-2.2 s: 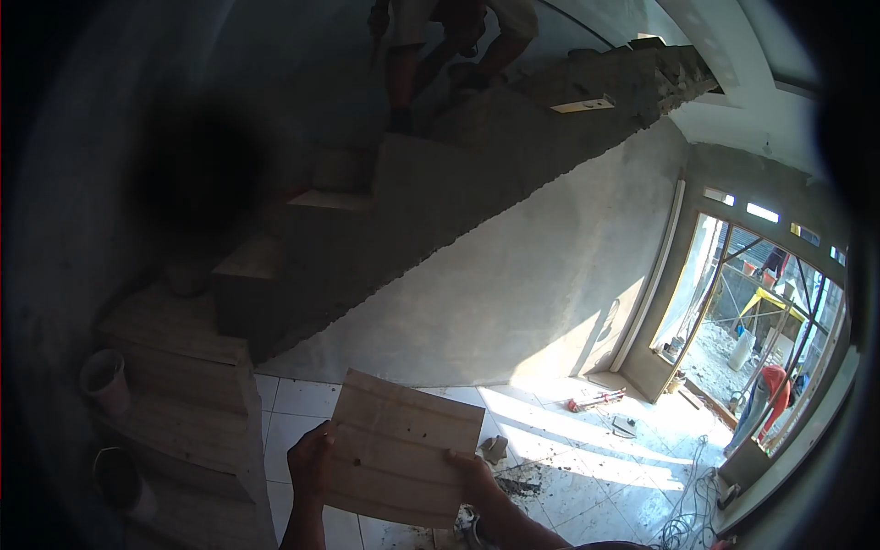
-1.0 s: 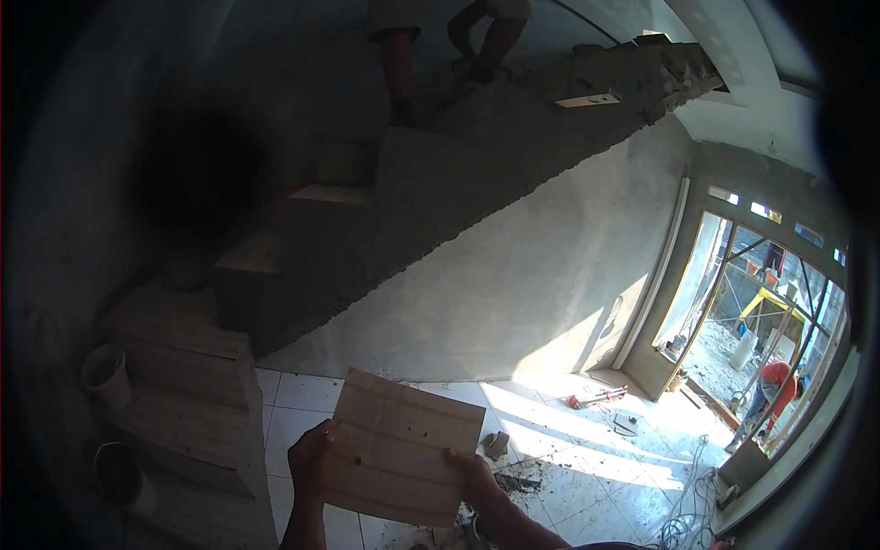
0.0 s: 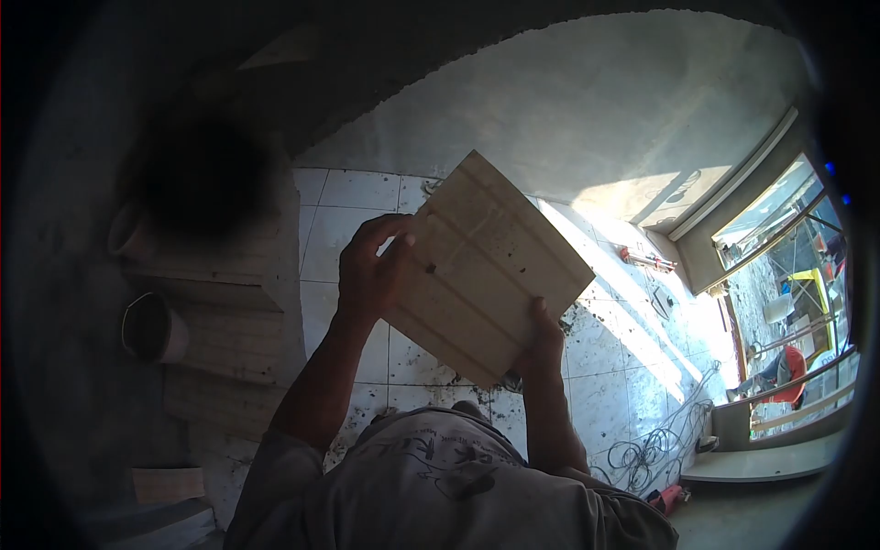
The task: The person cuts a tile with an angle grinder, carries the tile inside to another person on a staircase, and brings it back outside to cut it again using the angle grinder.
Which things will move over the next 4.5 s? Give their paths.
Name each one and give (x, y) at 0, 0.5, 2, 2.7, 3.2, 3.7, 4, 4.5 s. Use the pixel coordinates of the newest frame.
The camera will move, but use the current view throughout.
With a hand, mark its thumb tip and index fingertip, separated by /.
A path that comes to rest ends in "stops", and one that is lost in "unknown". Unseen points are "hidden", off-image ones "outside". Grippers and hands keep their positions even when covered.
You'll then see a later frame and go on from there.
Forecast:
beige striped ceramic tile: (481, 268) (560, 275) (626, 356) (644, 365) (666, 340) (664, 345) (657, 346) (654, 347)
left hand: (412, 241)/(406, 219) (539, 302)/(530, 286) (638, 365)/(631, 354) (642, 368)/(633, 358) (642, 324)/(608, 298) (657, 346)/(643, 332) (648, 344)/(632, 330) (646, 346)/(629, 330)
right hand: (543, 300)/(522, 291) (607, 312)/(582, 299) (657, 361)/(642, 359) (661, 382)/(648, 365) (685, 377)/(670, 361) (674, 379)/(654, 361) (677, 381)/(660, 365) (685, 378)/(677, 367)

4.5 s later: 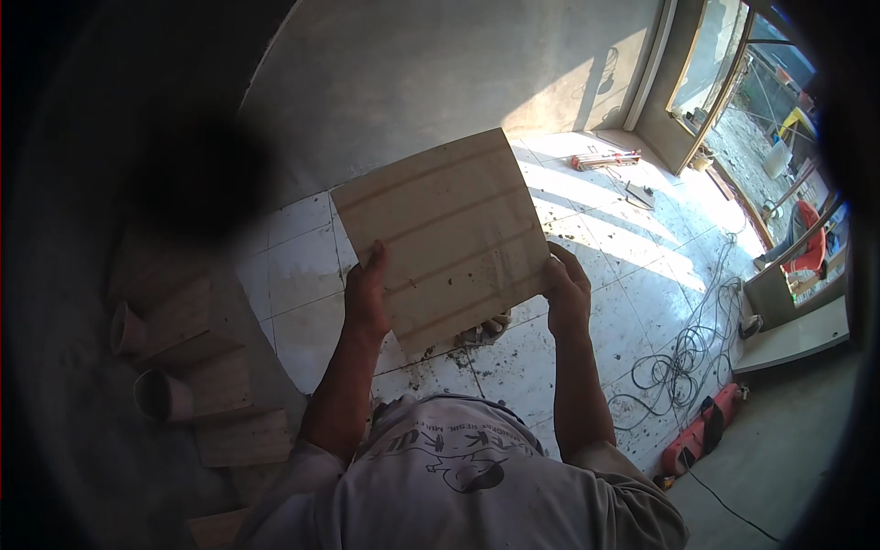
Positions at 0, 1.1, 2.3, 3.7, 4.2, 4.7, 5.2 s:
beige striped ceramic tile: (443, 236) (438, 237) (513, 253) (724, 204) (748, 185) (750, 168) (749, 150)
left hand: (377, 241)/(393, 234) (363, 245)/(382, 237) (452, 242)/(467, 243) (718, 185)/(713, 191) (745, 172)/(741, 176) (747, 158)/(744, 163) (747, 143)/(744, 146)
right hand: (553, 258)/(543, 249) (567, 260)/(557, 245) (630, 317)/(618, 311) (739, 296)/(738, 298) (747, 290)/(746, 294) (767, 226)/(766, 229) (762, 204)/(762, 206)

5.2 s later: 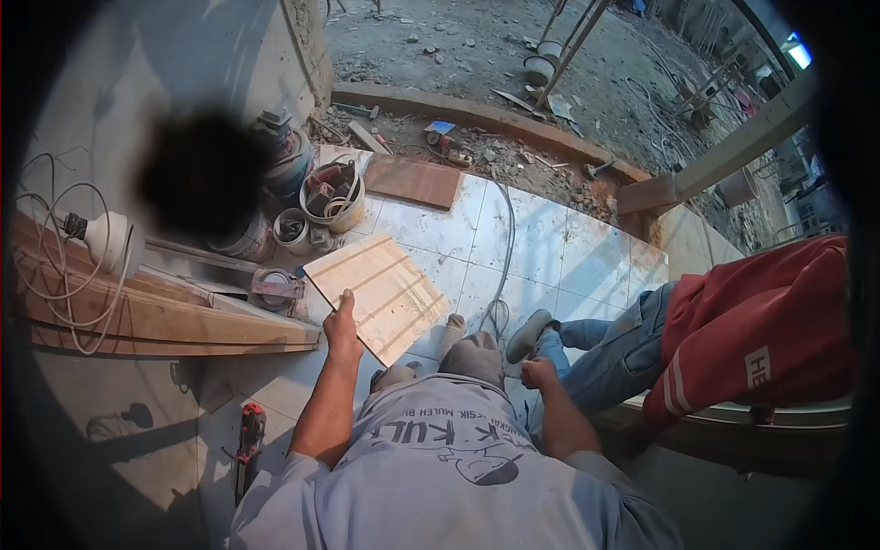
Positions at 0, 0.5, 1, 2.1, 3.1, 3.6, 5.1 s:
beige striped ceramic tile: (377, 294) (411, 150) (421, 137) (413, 162) stops
red angle grinder with blue guard: (444, 140) (444, 140) (444, 140) (444, 140) (443, 138) (440, 122) (454, 122)
left hand: (349, 287)/(354, 292) (390, 154)/(394, 165) (409, 141)/(407, 151) (409, 177)/(405, 181) (422, 169)/(399, 167) (423, 169)/(402, 167) (467, 137)/(454, 135)
right hand: (519, 366)/(521, 370) (505, 160)/(508, 167) (440, 123)/(442, 131) (423, 150)/(424, 154) (442, 141)/(446, 145) (441, 128)/(442, 129) (460, 121)/(448, 125)

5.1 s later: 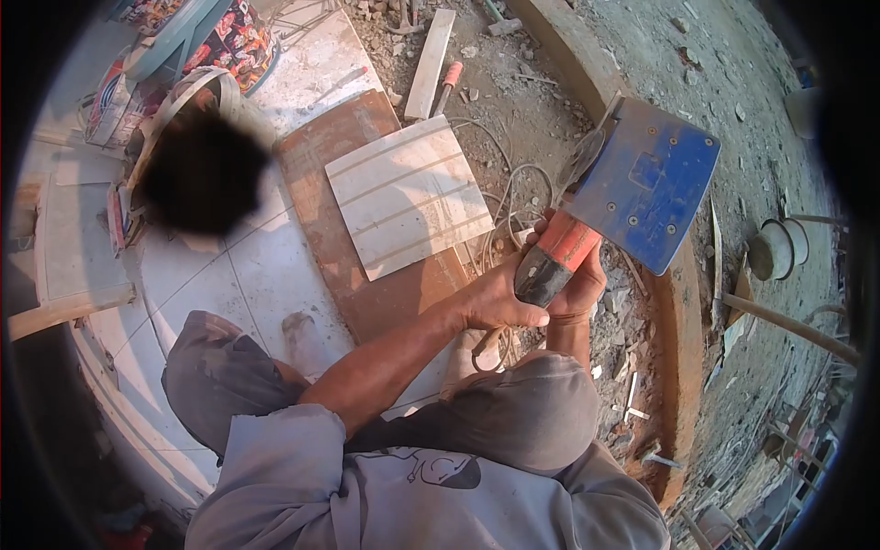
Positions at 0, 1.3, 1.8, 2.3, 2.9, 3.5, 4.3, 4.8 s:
red angle grinder with blue guard: (584, 223) (557, 219) (554, 237) (549, 257) stops
left hand: (545, 321)/(544, 248) (536, 315)/(531, 269) (503, 284)/(485, 237) (406, 216)/(376, 155) stops
right hand: (604, 238)/(562, 207) (570, 233)/(533, 232) (538, 259)/(543, 247) (539, 288)/(547, 282) (527, 287)/(542, 285) (528, 291)/(544, 286) (531, 291)/(550, 282) (532, 291)/(553, 278)

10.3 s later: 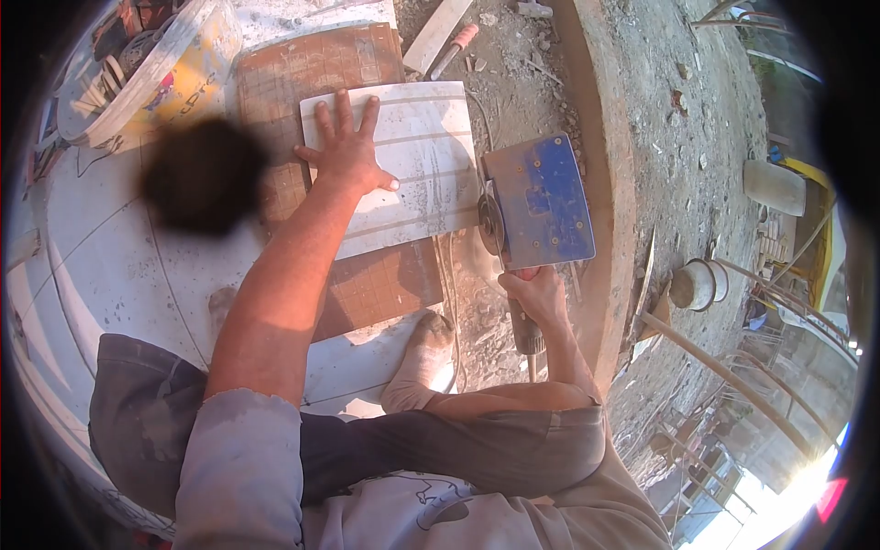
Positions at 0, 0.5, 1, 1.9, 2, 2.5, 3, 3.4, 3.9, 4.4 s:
red angle grinder with blue guard: (525, 243) (525, 241) (525, 233) (523, 231) (523, 231) (523, 233) (522, 232) (523, 231) (521, 226) (522, 220)
right hand: (508, 279)/(529, 266) (507, 277)/(529, 262) (507, 269)/(529, 256) (502, 266)/(528, 251) (502, 266)/(527, 251) (505, 269)/(529, 251) (504, 268)/(528, 253) (504, 266)/(527, 253) (504, 261)/(528, 246) (505, 255)/(528, 240)

